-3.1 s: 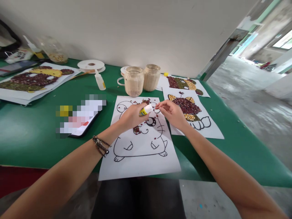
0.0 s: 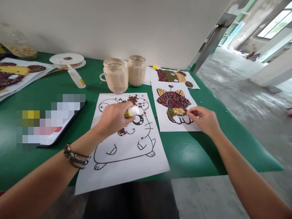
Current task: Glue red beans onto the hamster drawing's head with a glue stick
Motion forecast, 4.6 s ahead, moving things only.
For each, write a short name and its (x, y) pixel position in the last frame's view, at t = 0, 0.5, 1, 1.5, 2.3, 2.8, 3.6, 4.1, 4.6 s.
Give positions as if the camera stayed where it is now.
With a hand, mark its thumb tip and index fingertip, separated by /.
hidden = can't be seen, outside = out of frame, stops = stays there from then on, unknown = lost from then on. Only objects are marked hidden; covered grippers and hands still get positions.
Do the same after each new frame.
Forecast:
white glue stick with yellow label: (132, 112) (134, 112) (134, 113) (133, 113) (122, 101) (123, 104) (129, 108) (134, 116) (138, 119)
left hand: (131, 114)/(129, 112) (132, 115)/(131, 112) (132, 116)/(131, 112) (132, 115)/(129, 113) (124, 105)/(123, 105) (126, 108)/(124, 107) (129, 112)/(128, 113) (134, 119)/(133, 119) (137, 123)/(137, 120)
right hand: (188, 113)/(187, 114) (175, 116)/(176, 119) (175, 117)/(174, 120) (183, 115)/(179, 116) (186, 109)/(184, 115) (135, 127)/(141, 130) (136, 126)/(134, 128) (147, 117)/(143, 119) (146, 118)/(143, 121)

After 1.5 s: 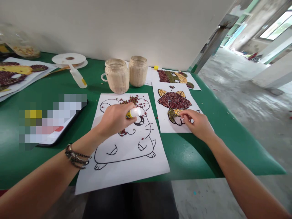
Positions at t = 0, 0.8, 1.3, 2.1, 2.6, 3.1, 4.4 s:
white glue stick with yellow label: (134, 113) (122, 102) (124, 104) (130, 109) (134, 117) (138, 119) (137, 115)
small red bean: hidden hidden hidden hidden (142, 117) (144, 118) (173, 114)
left hand: (133, 116)/(130, 114) (125, 106)/(124, 106) (127, 108)/(125, 108) (130, 113)/(129, 113) (135, 120)/(134, 119) (137, 124)/(137, 121) (134, 117)/(132, 115)
right hand: (184, 116)/(180, 117) (186, 111)/(185, 117) (135, 127)/(142, 131) (136, 127)/(134, 129) (148, 118)/(144, 121) (147, 119)/(144, 122) (174, 115)/(174, 117)

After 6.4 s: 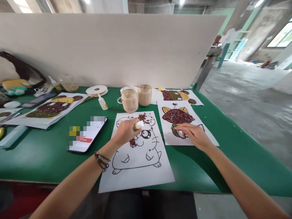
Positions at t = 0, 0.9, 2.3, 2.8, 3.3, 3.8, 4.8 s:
white glue stick with yellow label: (139, 125) (131, 117) (132, 118) (133, 116) (131, 116) (131, 116) (133, 117)
left hand: (138, 127)/(137, 128) (134, 119)/(134, 120) (135, 120)/(135, 121) (138, 118)/(137, 118) (136, 118)/(136, 117) (137, 117)/(135, 118) (139, 119)/(137, 118)
right hand: (182, 128)/(173, 130) (144, 118)/(142, 121) (143, 115)/(144, 115) (138, 121)/(138, 121) (140, 116)/(139, 114) (140, 118)/(138, 117) (137, 116)/(135, 115)

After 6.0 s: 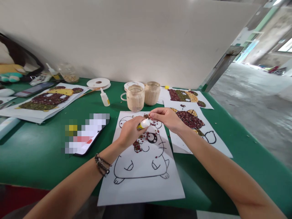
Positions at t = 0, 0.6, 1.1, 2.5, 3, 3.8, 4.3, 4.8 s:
small red bean: (149, 116) (147, 117) (146, 118) (173, 124) (190, 135) hidden hidden hidden
left hand: (147, 125)/(146, 123) (148, 125)/(145, 127) (148, 124)/(145, 127) (147, 123)/(142, 126) (148, 124)/(143, 128) stops
right hand: (149, 115)/(149, 116) (147, 117)/(148, 119) (147, 119)/(146, 121) (173, 125)/(174, 126) (192, 136)/(190, 138) stops

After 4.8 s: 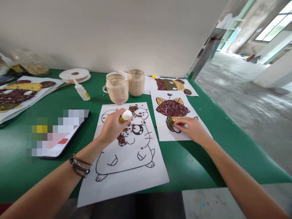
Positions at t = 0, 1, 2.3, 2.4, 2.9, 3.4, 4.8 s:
small red bean: hidden (143, 116) (131, 111) (127, 112) (123, 110) (124, 111) (178, 118)
right hand: (176, 124)/(174, 127) (145, 115)/(144, 121) (132, 112)/(131, 113) (128, 113)/(128, 114) (128, 115)/(121, 114) (129, 116)/(123, 113) (177, 119)/(177, 119)

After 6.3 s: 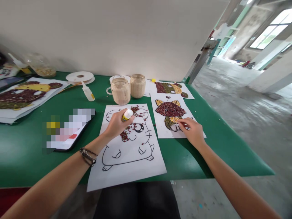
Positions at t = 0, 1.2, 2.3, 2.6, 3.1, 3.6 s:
right hand: (179, 123)/(176, 122) (130, 126)/(128, 129) (140, 114)/(136, 118) (138, 118)/(140, 119) (139, 117)/(141, 122) (144, 115)/(140, 115)

